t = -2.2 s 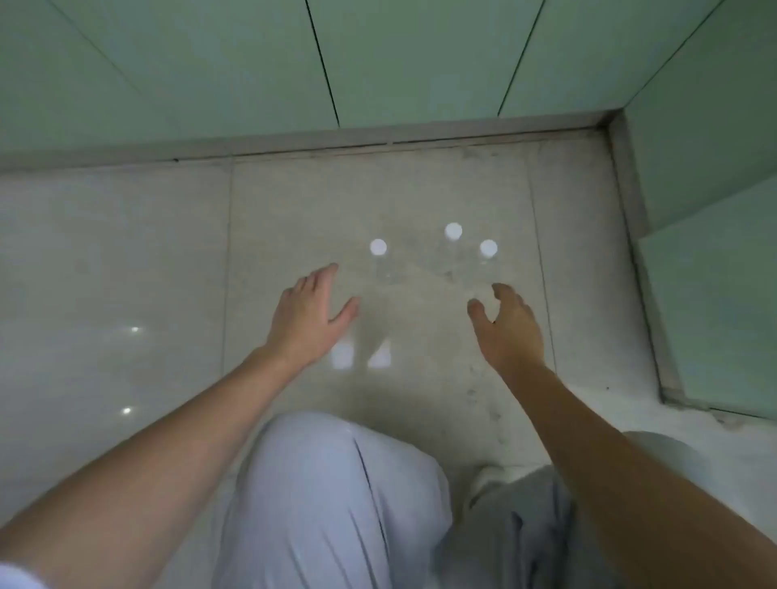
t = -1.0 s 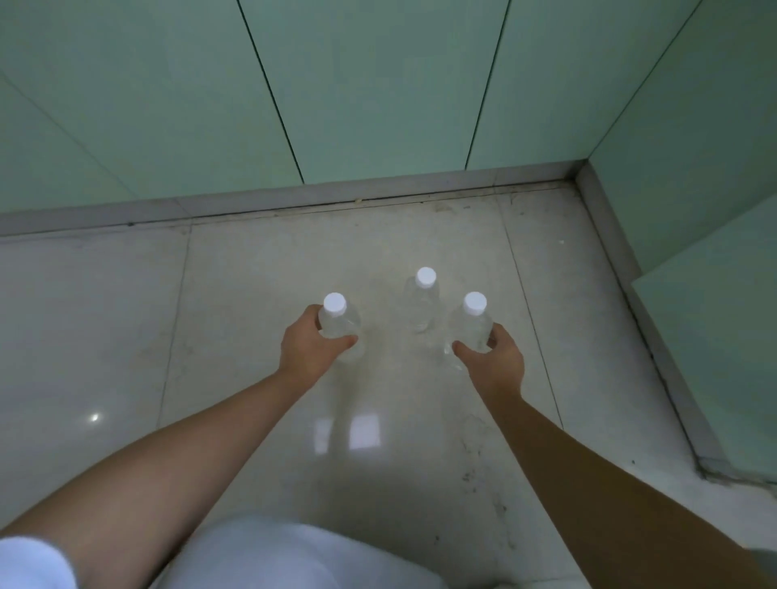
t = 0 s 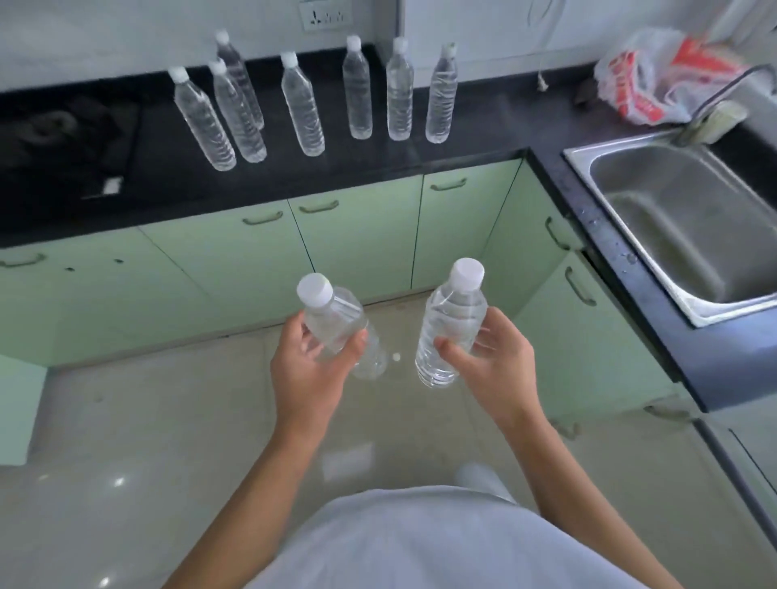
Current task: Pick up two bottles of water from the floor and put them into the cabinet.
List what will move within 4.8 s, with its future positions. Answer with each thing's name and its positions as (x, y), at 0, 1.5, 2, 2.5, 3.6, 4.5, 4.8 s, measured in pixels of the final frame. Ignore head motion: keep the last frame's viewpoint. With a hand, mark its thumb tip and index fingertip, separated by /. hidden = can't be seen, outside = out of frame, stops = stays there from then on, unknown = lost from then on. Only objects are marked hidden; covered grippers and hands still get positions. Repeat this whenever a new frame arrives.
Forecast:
clear water bottle with white cap: (342, 328) outside outside outside outside outside outside
clear water bottle with white cap: (450, 325) outside outside outside outside outside outside
left hand: (364, 334)/(331, 312) outside outside outside outside outside outside
right hand: (439, 346)/(453, 321) outside outside outside outside outside outside

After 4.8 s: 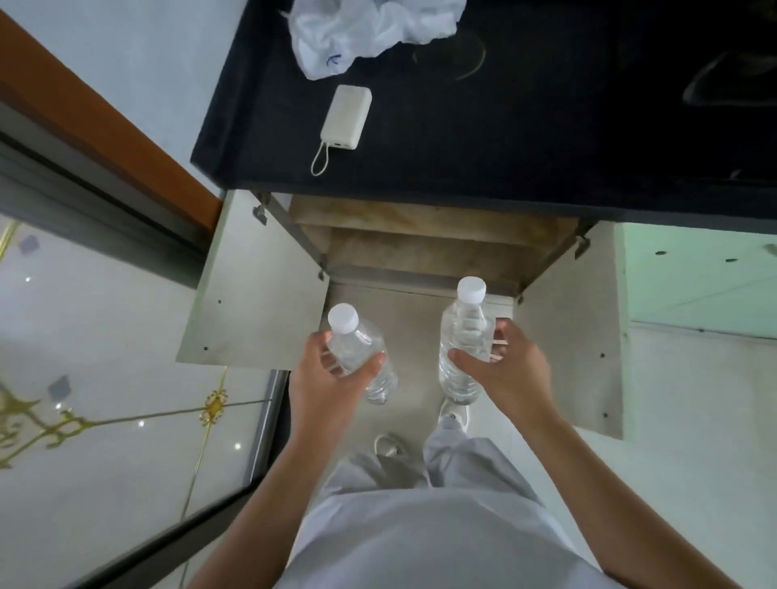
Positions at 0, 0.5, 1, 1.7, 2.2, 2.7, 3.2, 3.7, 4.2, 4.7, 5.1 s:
clear water bottle with white cap: (362, 355) (361, 301) (388, 294) (400, 277) (411, 268) (410, 268) (412, 253) stops
clear water bottle with white cap: (465, 341) (414, 301) (422, 295) (431, 279) (426, 270) (422, 270) (425, 254) stops
left hand: (382, 357)/(346, 337) (380, 318)/(359, 306) (399, 305)/(385, 295) (410, 271)/(401, 267) (419, 268)/(410, 260) (415, 287)/(412, 271) (414, 269)/(411, 255) (414, 269)/(409, 254) (413, 267)/(407, 255) (412, 276)/(409, 265) (396, 292)/(389, 284)
right hand: (449, 352)/(478, 335) (413, 321)/(436, 311) (423, 301)/(437, 295) (428, 273)/(437, 275) (431, 267)/(436, 274) (419, 288)/(427, 268) (423, 268)/(431, 254) (426, 269)/(437, 252) (425, 271)/(431, 256) (427, 281)/(435, 265) (436, 306)/(446, 298)

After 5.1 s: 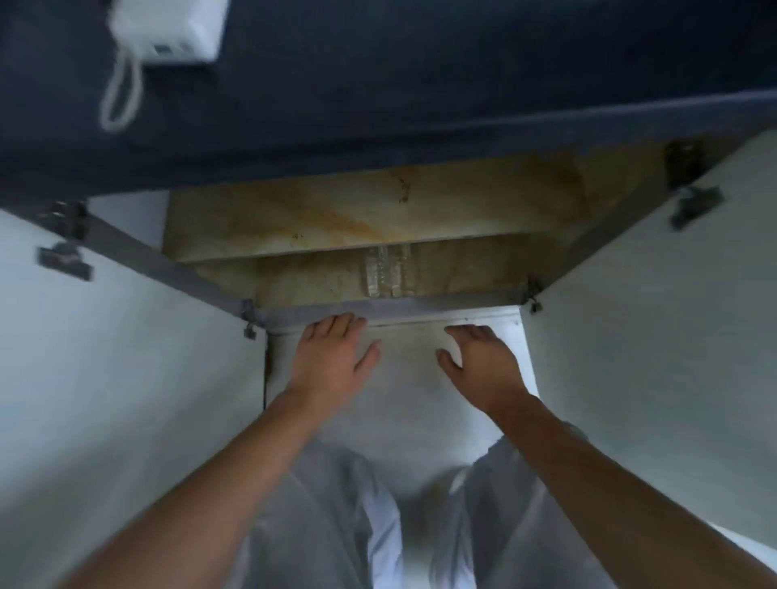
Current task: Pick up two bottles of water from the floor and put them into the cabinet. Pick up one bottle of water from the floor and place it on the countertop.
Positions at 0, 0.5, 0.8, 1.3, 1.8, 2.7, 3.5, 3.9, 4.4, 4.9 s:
left hand: (371, 346)/(355, 332) outside/(258, 465) unknown
right hand: (442, 353)/(451, 334) outside/(722, 371) unknown

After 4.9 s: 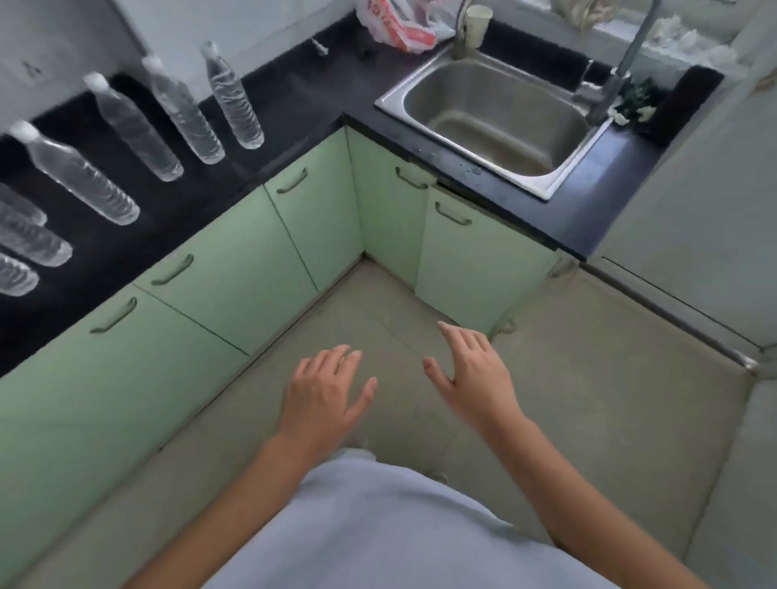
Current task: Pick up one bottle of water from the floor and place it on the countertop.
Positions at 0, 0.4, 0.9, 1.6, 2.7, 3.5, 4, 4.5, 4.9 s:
clear water bottle with white cap: (343, 368) (343, 368) (343, 368) (343, 368) (313, 270) (324, 196) (264, 170) (270, 122) (195, 110)
left hand: (368, 378)/(351, 360) (315, 340)/(300, 335) (305, 322)/(289, 326) (333, 384)/(323, 388) (287, 321)/(271, 325) (281, 265)/(250, 273) (214, 225)/(194, 233) (204, 146)/(189, 153) (145, 153)/(128, 169)
right hand: (429, 358)/(445, 329) (366, 313)/(376, 290) (362, 301)/(364, 280) (349, 363)/(348, 349) (310, 281)/(315, 264) (320, 205)/(317, 188) (257, 177)/(261, 164) (263, 131)/(270, 117) (188, 118)/(191, 108)

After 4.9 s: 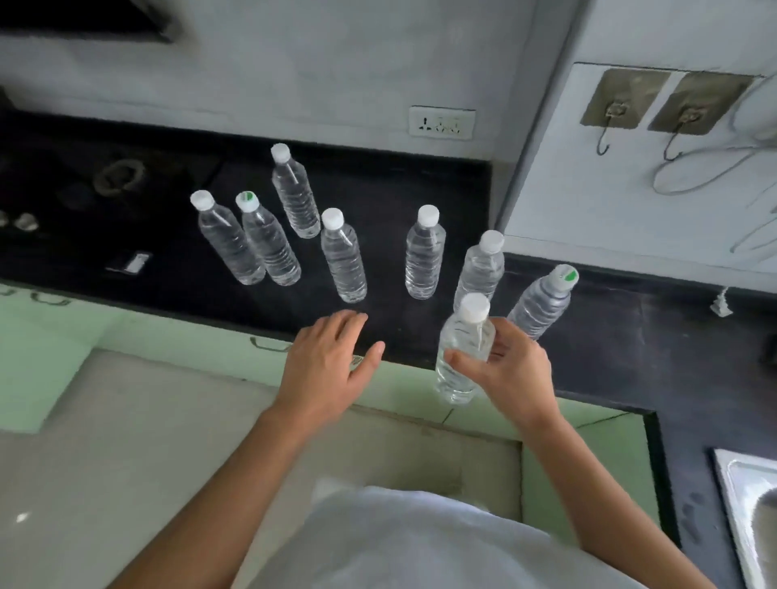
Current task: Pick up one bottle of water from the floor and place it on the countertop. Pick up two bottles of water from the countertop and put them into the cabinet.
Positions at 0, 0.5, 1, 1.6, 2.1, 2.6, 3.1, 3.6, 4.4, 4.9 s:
clear water bottle with white cap: (464, 350) (375, 290) (378, 279) (390, 301) (273, 375) outside outside outside outside outside
clear water bottle with white cap: (344, 256) (344, 256) (343, 256) (314, 299) (149, 473) outside outside outside outside outside
left hand: (375, 343)/(358, 323) (317, 290)/(302, 276) (342, 276)/(336, 249) (327, 319)/(308, 301) (194, 471)/(144, 484) outside outside outside outside outside
right hand: (447, 354)/(467, 334) (365, 298)/(386, 276) (371, 289)/(397, 279) (382, 318)/(404, 298) (271, 396)/(273, 358) outside outside outside outside outside

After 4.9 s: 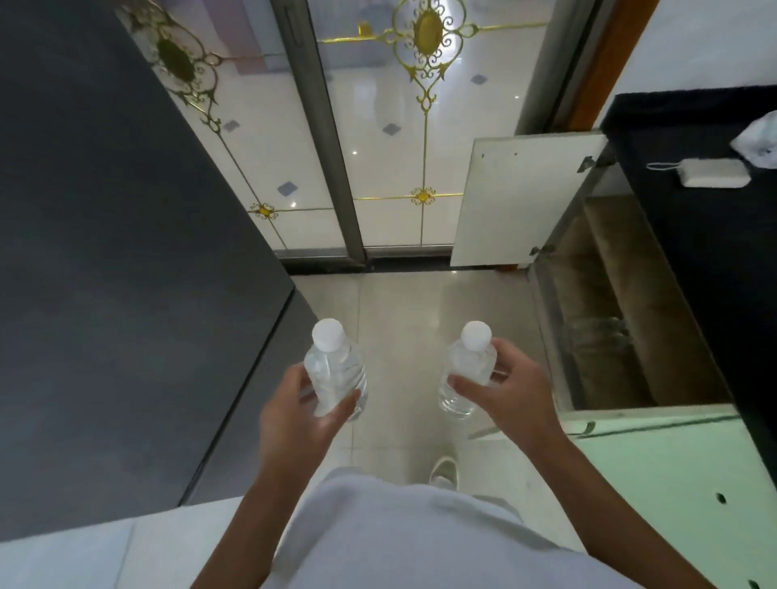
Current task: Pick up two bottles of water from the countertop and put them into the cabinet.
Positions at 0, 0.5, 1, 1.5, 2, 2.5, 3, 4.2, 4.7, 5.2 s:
clear water bottle with white cap: (467, 369) (447, 235) (538, 224) (574, 212) (557, 261) (558, 320) (572, 336) (581, 354) (587, 350) (601, 351)
clear water bottle with white cap: (336, 370) (349, 226) (470, 179) (527, 177) (543, 226) (551, 290) (565, 297) (572, 308) (575, 307) (588, 307)
left hand: (363, 396)/(330, 370) (364, 246)/(346, 224) (465, 200)/(466, 176) (521, 190)/(521, 175) (533, 235)/(540, 225) (542, 298)/(550, 290) (558, 303)/(565, 296) (556, 307)/(566, 304) (553, 317)/(570, 311) (566, 312)/(581, 309)
right hand: (447, 385)/(469, 351) (431, 243)/(452, 223) (521, 217)/(546, 224) (563, 203)/(587, 213) (555, 251)/(565, 267) (562, 311)/(566, 323) (578, 329)/(581, 335) (575, 352)/(584, 355) (568, 345)/(586, 351) (584, 348)/(598, 352)

